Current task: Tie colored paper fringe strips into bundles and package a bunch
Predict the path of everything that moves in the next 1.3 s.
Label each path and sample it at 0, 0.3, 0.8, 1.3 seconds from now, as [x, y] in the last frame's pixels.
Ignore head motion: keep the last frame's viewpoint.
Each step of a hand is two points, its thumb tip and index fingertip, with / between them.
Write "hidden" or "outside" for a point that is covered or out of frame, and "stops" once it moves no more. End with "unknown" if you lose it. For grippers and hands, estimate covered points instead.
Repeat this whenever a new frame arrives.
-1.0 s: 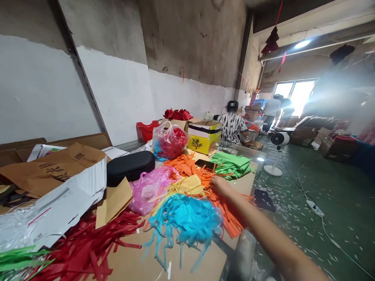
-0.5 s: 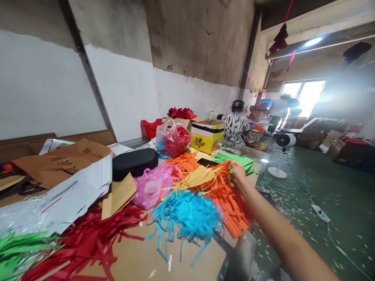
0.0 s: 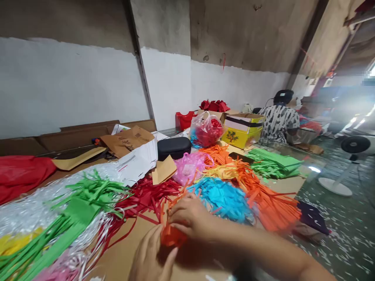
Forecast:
orange paper fringe strip bundle: [172, 232] [163, 256] [161, 262] [174, 256]
left hand: [165, 249]/[158, 231] [159, 238]/[157, 242] [155, 235]/[154, 251] [160, 247]/[162, 242]
right hand: [170, 225]/[170, 225] [165, 257]/[169, 228] [163, 258]/[168, 246] [184, 231]/[175, 237]

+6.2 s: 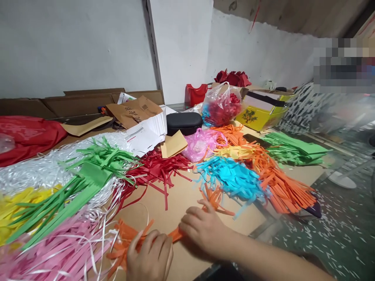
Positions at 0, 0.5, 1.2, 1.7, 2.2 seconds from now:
orange paper fringe strip bundle: [175, 235] [179, 239] [181, 240] [182, 236] [179, 237]
right hand: [187, 227]/[184, 224] [190, 234]/[190, 236] [196, 224]/[199, 227] [192, 228]/[195, 231] [188, 230]/[187, 230]

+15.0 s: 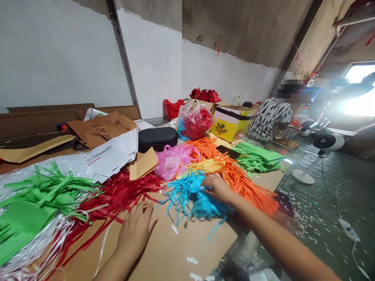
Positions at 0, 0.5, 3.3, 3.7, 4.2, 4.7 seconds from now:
blue paper fringe strip bundle: [196, 195] [196, 196] [151, 265] [152, 269] [152, 270] [152, 262]
left hand: [154, 215]/[155, 209] [187, 187]/[192, 186] unknown
right hand: [201, 188]/[201, 189] [198, 190]/[195, 186] [165, 275]/[166, 280] [164, 257]/[171, 260] [166, 255]/[169, 257] [165, 263]/[167, 265]

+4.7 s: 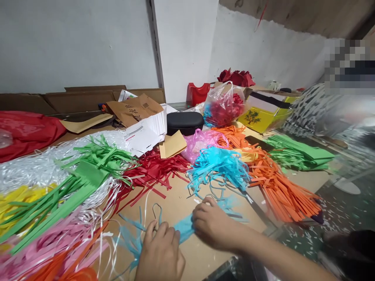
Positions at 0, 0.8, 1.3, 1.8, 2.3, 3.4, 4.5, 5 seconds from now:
blue paper fringe strip bundle: [184, 229] [179, 229] [181, 226] [181, 225] [181, 228] [181, 227] outside [170, 272]
left hand: [177, 246]/[179, 241] [168, 233]/[165, 242] unknown
right hand: [197, 233]/[198, 234] [190, 219]/[196, 221] [190, 225]/[190, 217] [190, 219]/[192, 223] [194, 219]/[195, 217] [191, 221]/[193, 220] outside [168, 271]/[173, 260]

